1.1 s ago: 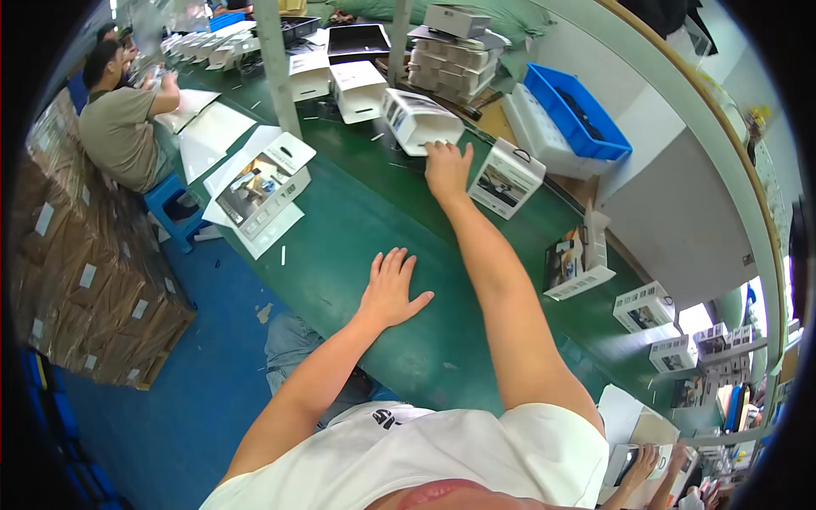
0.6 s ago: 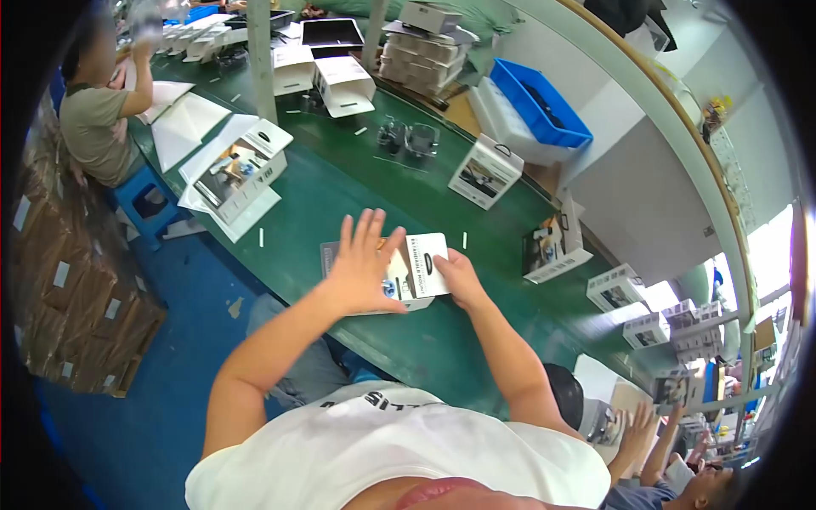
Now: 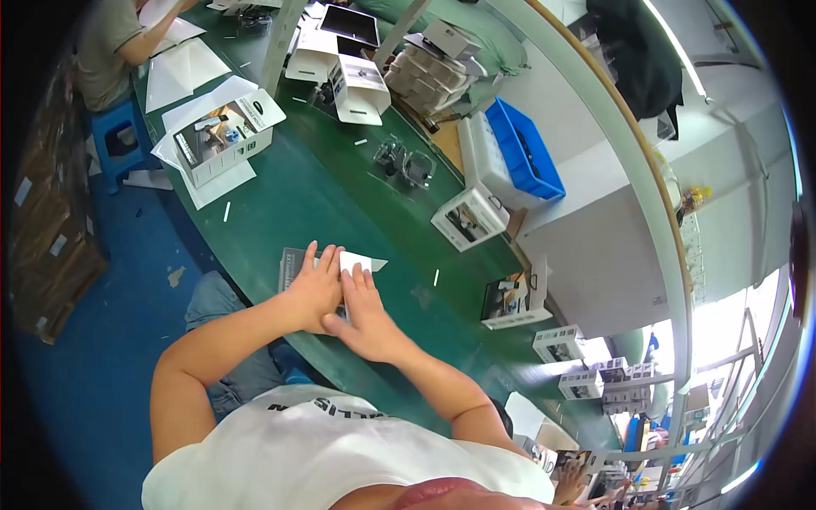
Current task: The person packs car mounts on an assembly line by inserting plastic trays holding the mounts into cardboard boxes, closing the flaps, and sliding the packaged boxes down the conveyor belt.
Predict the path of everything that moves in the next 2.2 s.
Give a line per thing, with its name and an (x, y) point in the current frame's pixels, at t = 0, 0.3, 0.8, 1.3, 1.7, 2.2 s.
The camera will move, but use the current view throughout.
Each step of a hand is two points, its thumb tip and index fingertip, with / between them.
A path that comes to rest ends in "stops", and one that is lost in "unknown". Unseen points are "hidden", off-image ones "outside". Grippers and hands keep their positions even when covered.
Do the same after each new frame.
white printed cardboard box: (329, 280) (319, 257) (322, 253) (332, 267) stops
clear plastic tray with black car mount: (403, 164) (403, 164) (411, 194) (375, 297) (388, 295) (385, 297)
left hand: (332, 321)/(351, 262) (307, 303)/(321, 232) (315, 292)/(323, 224) (312, 297)/(339, 232) (316, 304)/(346, 243) (311, 301)/(345, 240)
right hand: (335, 315)/(348, 272) (430, 173)/(440, 184) (425, 199)/(420, 205) (379, 303)/(383, 301) (387, 305)/(392, 302) (388, 296)/(404, 274)

